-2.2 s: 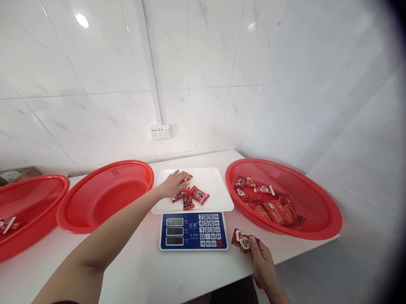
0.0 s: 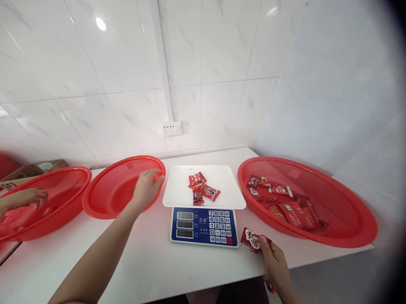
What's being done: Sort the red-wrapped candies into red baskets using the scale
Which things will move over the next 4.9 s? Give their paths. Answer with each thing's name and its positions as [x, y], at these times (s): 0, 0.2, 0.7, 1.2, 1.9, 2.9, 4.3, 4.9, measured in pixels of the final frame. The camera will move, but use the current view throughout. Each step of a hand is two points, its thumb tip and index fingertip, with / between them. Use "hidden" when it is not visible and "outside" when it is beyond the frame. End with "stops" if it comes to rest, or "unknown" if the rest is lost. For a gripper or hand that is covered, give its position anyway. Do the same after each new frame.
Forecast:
dark red packet with white label: [252, 241] [251, 240] [252, 240] [251, 240] [251, 241] [251, 240] [231, 230] [231, 240]
dark red candy: [198, 198] [198, 199] [175, 178] [110, 198] stops
small orange-red candy: [193, 187] [193, 187] [193, 187] [193, 187] [177, 188] [121, 184] stops
red packet with white and pink print: [197, 179] [197, 179] [197, 179] [197, 179] [197, 179] [197, 178] [207, 220] [206, 232]
left hand: [164, 177]/[163, 172] [199, 196]/[195, 185] [174, 182]/[177, 173] [192, 190]/[198, 183] [179, 189]/[180, 189] [189, 175]/[187, 175] [196, 208]/[196, 218] [205, 218]/[194, 234]
right hand: [260, 235]/[254, 248] [258, 236]/[254, 249] [258, 235]/[254, 247] [258, 235]/[254, 248] [258, 236]/[253, 246] [258, 236]/[253, 248] [226, 215]/[224, 227] [222, 220]/[223, 236]

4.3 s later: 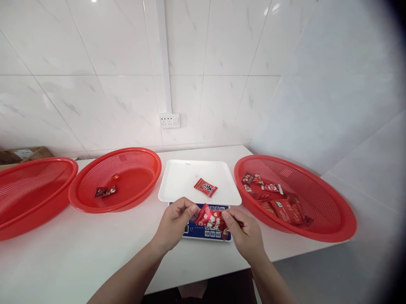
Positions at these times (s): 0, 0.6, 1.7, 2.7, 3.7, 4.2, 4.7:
dark red packet with white label: [228, 226] [228, 236] [250, 239] [246, 239] [201, 197] [205, 176] [205, 176]
red packet with white and pink print: [210, 218] [211, 230] [137, 190] stops
red packet with black lettering: [206, 187] [206, 187] [206, 187] [151, 167] [140, 171] stops
left hand: [195, 205]/[194, 214] [204, 215]/[192, 231] [164, 181]/[163, 172] [154, 167]/[155, 158] [185, 209]/[188, 216] [174, 209]/[178, 214] [175, 208]/[179, 213]
right hand: [225, 212]/[222, 223] [221, 217]/[221, 233] [255, 224]/[247, 229] [252, 226]/[244, 229] [209, 199]/[204, 188] [273, 214]/[266, 193] [260, 164]/[266, 172]

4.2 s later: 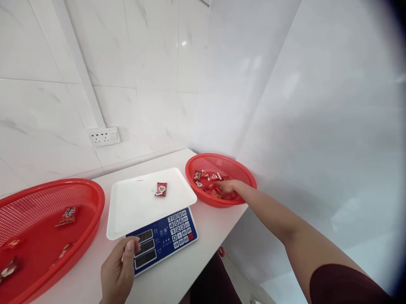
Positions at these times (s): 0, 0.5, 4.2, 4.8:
left hand: [133, 242]/[139, 245] [134, 241]/[141, 243] [141, 239]/[145, 242] unknown
right hand: [220, 199]/[213, 184] [203, 163]/[208, 168] unknown

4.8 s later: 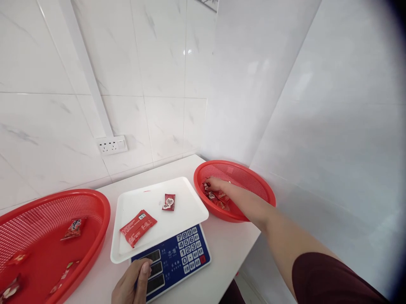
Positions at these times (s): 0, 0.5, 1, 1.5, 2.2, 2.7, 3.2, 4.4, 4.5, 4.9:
handful of red candies: hidden [214, 175] [178, 296] [182, 289] [177, 283] [168, 273] [157, 289] [165, 290] [163, 290] [173, 294]
red patterned packet: hidden hidden hidden hidden hidden hidden [196, 212] [194, 229] [180, 217] [168, 219]

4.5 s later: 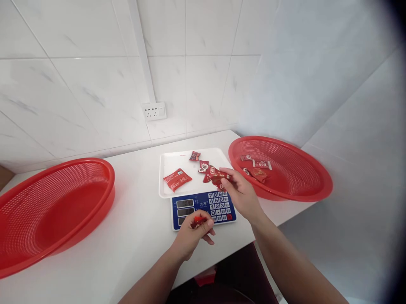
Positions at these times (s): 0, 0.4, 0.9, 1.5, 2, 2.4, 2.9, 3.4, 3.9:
handful of red candies: [199, 221] [207, 226] [221, 239] [219, 232] [219, 234] [217, 239] [217, 239] [218, 242] [216, 237]
red patterned packet: [215, 177] [204, 176] [204, 176] [204, 176] [204, 176] [204, 176] [198, 175] [206, 177] [206, 177]
left hand: [214, 220]/[211, 224] [224, 235]/[220, 227] [230, 256]/[230, 234] [228, 246]/[226, 229] [229, 252]/[232, 228] [228, 254]/[230, 242] [227, 256]/[231, 241] [229, 263]/[232, 245] [226, 257]/[228, 239]
right hand: [223, 179]/[219, 169] [224, 211]/[217, 205] [230, 249]/[221, 243] [233, 234]/[222, 229] [228, 238]/[217, 233] [214, 195]/[208, 182] [201, 173]/[195, 167] [208, 168]/[204, 169] [192, 158]/[188, 161]

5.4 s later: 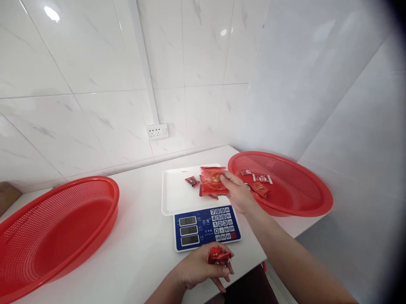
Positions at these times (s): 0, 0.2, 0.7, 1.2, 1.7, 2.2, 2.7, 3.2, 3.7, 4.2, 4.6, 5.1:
large flat red packet: [214, 181] [255, 175] [260, 193] hidden hidden hidden hidden hidden hidden hidden hidden hidden
handful of red candies: [219, 256] [219, 252] [213, 245] [212, 257] [220, 260] [215, 239] hidden hidden hidden hidden hidden hidden
small red and pink candy: hidden hidden hidden [192, 190] [178, 184] stops
dark red oblong candy: hidden hidden hidden hidden hidden [219, 233] [190, 194] stops
small orange candy: hidden hidden hidden hidden hidden [211, 246] [212, 243] [217, 249] [202, 200] stops
left hand: [232, 275]/[232, 257] [231, 271]/[228, 255] [218, 253]/[222, 240] [224, 267]/[224, 256] [231, 279]/[232, 263] [225, 265]/[228, 247] [224, 261]/[224, 251] [230, 262]/[229, 250] [227, 250]/[227, 262] [236, 272]/[233, 273] [237, 278]/[235, 276] [216, 239]/[216, 238]
right hand: [219, 175]/[213, 173] [259, 172]/[257, 167] [217, 238]/[208, 232] [199, 188]/[193, 182] [220, 254]/[213, 256] [224, 226]/[225, 231] [214, 229]/[208, 225] [220, 246]/[225, 255] [219, 202]/[216, 197] [244, 217]/[243, 222] [244, 213]/[241, 216] [243, 215]/[238, 218]

